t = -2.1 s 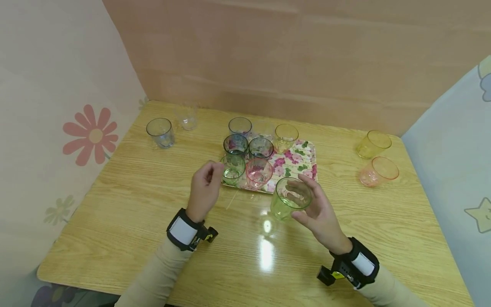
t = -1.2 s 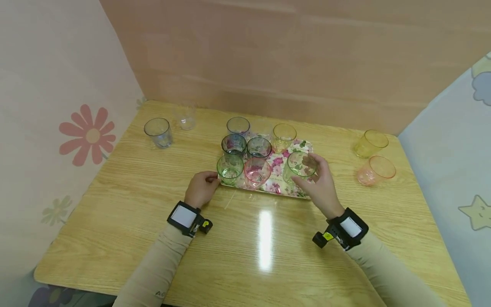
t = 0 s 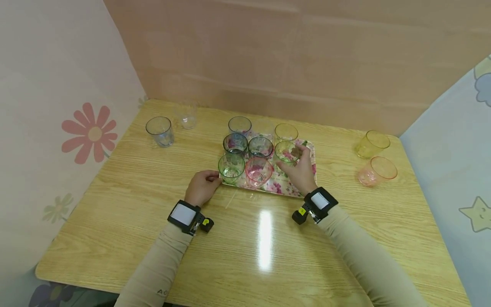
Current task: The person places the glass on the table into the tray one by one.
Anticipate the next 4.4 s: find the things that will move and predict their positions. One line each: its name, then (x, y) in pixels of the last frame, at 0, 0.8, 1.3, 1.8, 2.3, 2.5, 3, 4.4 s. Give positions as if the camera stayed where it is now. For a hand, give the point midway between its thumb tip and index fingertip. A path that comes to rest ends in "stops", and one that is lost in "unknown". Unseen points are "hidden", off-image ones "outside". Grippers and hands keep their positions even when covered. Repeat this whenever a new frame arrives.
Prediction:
left hand: (223, 177) (223, 177) (223, 177) (222, 177) (223, 177) (223, 177) (223, 177) (176, 118)
right hand: (291, 153) (291, 152) (290, 152) (290, 152) (292, 152) (304, 154) (321, 179) (321, 200)

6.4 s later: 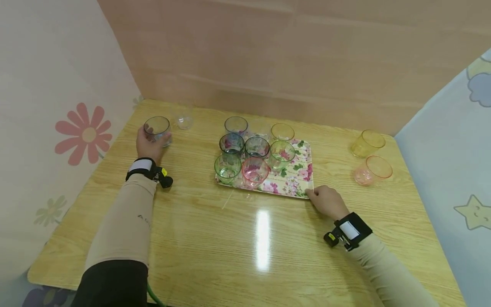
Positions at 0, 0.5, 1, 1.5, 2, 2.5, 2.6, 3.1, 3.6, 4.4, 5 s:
light blue glass: (158, 131) (158, 132) (158, 132) (164, 133) (196, 147) (230, 176) (237, 183) (271, 203) (277, 205) (275, 199) (294, 187)
left hand: (157, 127) (159, 127) (159, 127) (166, 127) (198, 145) (235, 178) (241, 183) (274, 206) (280, 208) (258, 190) (207, 161)
right hand: (317, 199) (317, 199) (317, 199) (317, 200) (318, 200) (318, 196) (319, 191) (303, 174) (295, 185) (284, 197) (303, 184)

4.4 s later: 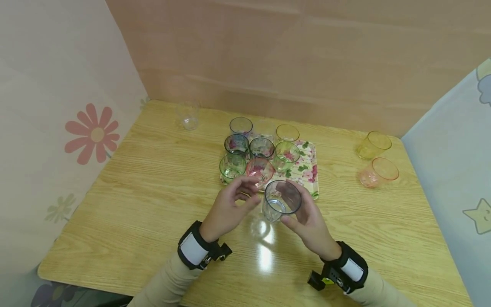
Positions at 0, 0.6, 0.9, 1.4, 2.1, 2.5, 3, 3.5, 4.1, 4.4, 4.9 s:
light blue glass: (280, 200) (299, 188) (303, 182) (299, 180) (291, 179) (286, 178) stops
left hand: (263, 191) (212, 161) (217, 171) (223, 176) (224, 177) (224, 177) (223, 177) (224, 177) (223, 177) (223, 177) (218, 167)
right hand: (289, 198) (308, 186) (310, 182) (306, 180) (296, 179) (290, 179) (290, 180) (314, 174) (325, 191) (321, 199) (322, 201)

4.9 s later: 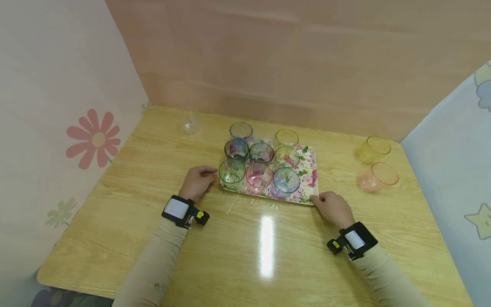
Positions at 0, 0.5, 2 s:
left hand: (217, 171) (181, 108) unknown

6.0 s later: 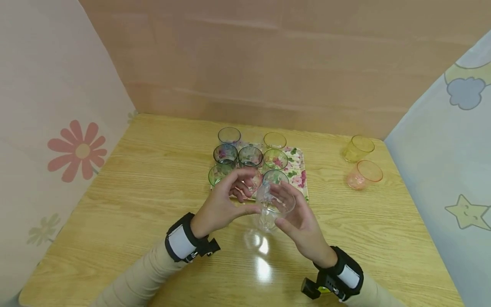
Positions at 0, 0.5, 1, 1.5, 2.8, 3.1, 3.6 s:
clear colorless glass: (274, 205) (294, 202) (318, 175) (310, 158) (298, 149) stops
left hand: (260, 191) (197, 161) (208, 185) (213, 189) stops
right hand: (283, 200) (302, 198) (325, 170) (319, 152) (304, 145) stops

